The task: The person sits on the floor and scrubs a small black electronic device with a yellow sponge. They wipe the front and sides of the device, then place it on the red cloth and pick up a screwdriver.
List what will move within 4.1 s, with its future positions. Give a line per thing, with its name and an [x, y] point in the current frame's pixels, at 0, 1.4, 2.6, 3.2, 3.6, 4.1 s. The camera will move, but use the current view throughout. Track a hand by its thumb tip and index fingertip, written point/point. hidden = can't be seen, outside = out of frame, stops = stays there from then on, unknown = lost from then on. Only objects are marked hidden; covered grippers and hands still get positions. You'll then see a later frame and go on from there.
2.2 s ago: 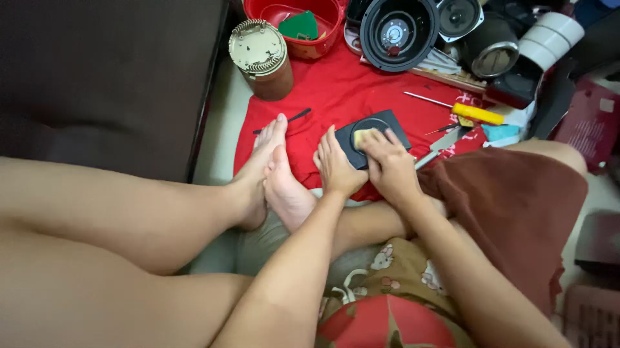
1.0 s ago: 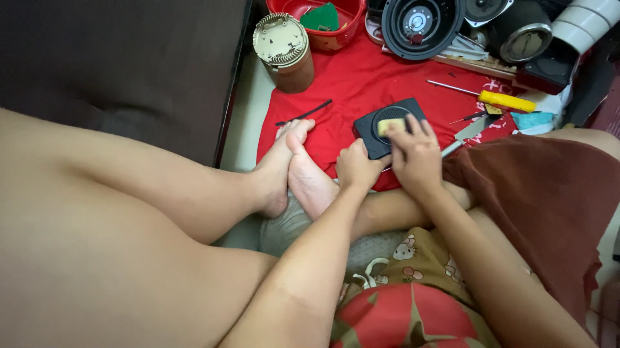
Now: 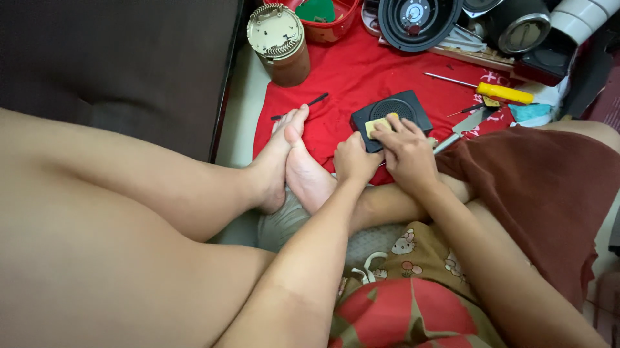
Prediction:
small yellow sponge: [379, 127] [391, 118] [393, 118] [377, 110] [368, 130] [383, 126]
left hand: [383, 152]/[366, 149] [390, 149]/[368, 150] [387, 152]/[356, 114] stops
right hand: [387, 142]/[371, 134] [391, 126]/[390, 125] [389, 133]/[382, 130] [387, 108]/[393, 108] [371, 117]/[382, 123] [390, 114]/[398, 122]

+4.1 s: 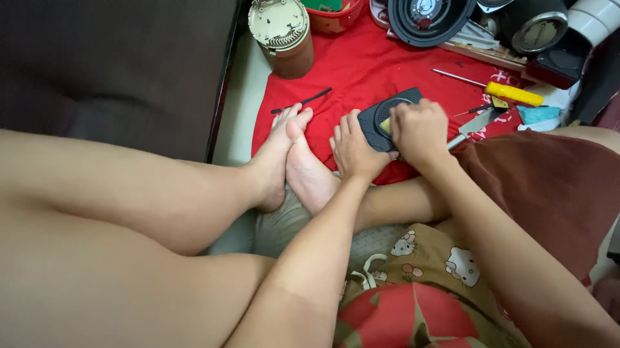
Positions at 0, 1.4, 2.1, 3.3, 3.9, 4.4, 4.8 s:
small yellow sponge: [387, 125] [404, 127] [406, 125] [401, 126] [384, 127] [393, 123] [399, 119]
right hand: [394, 112]/[402, 120] [411, 116]/[419, 133] [416, 115]/[422, 131] [409, 115]/[417, 135] [383, 125]/[390, 121] [394, 119]/[405, 117] [401, 115]/[411, 113]

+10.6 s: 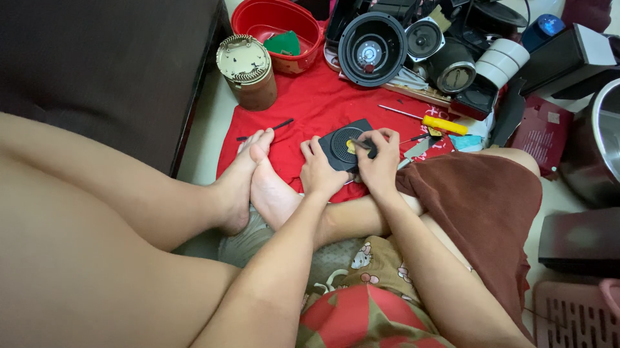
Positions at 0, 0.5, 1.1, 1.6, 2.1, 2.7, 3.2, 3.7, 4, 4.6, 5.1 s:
small yellow sponge: [353, 147] [356, 146] [355, 146] [356, 146] [355, 146] [355, 146] [353, 147] [352, 148] [354, 147] [351, 147] [341, 134]
right hand: [356, 146]/[360, 140] [360, 146]/[363, 139] [358, 146]/[362, 140] [360, 146]/[364, 140] [360, 144]/[364, 140] [361, 146]/[365, 140] [357, 147]/[361, 141] [355, 148]/[358, 141] [357, 147]/[361, 141] [356, 149]/[355, 145] [347, 134]/[348, 132]

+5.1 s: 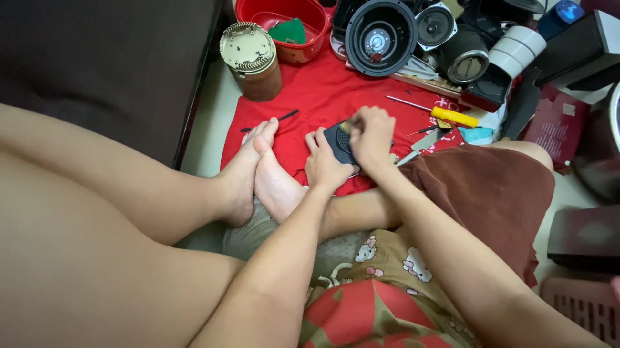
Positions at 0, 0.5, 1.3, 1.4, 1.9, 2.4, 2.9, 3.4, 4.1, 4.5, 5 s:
small yellow sponge: [347, 127] [357, 134] [365, 133] [365, 132] [362, 133] hidden hidden hidden hidden [351, 142] [365, 142]
left hand: [355, 170]/[325, 132] [355, 171]/[325, 133] [358, 172]/[326, 132] [358, 172]/[326, 132] [351, 167]/[328, 132] [357, 170]/[327, 133] [358, 170]/[326, 131] [356, 172]/[323, 132] [352, 171]/[326, 133] [346, 160]/[326, 133] [350, 162]/[326, 131]
right hand: [353, 127]/[354, 124] [360, 136]/[364, 134] [359, 135]/[371, 122] [359, 136]/[371, 127] [347, 133]/[362, 143] [371, 136]/[378, 145] [372, 130]/[379, 141] [326, 125]/[332, 131] [358, 137]/[365, 146] [347, 153]/[358, 160] [353, 151]/[364, 159]

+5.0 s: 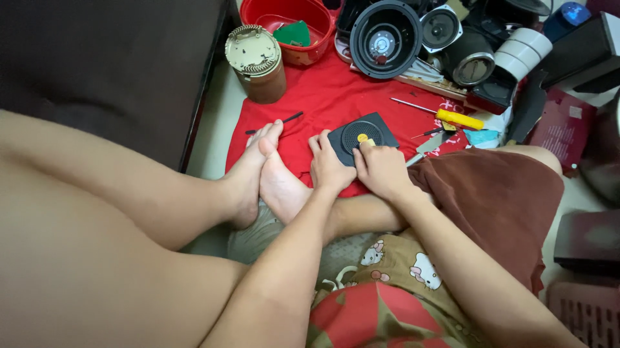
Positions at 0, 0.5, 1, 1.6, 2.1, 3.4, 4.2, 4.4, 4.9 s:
left hand: [353, 163]/[330, 133] [357, 171]/[327, 132] [359, 178]/[332, 134] [356, 173]/[329, 133] [358, 177]/[328, 133] stops
right hand: [357, 152]/[368, 160] [335, 152]/[346, 158] [324, 134]/[336, 136] [330, 139]/[337, 141] [337, 124]/[346, 129] [335, 135]/[342, 132] [367, 114]/[372, 115] [361, 108]/[365, 108] [321, 126]/[326, 121]

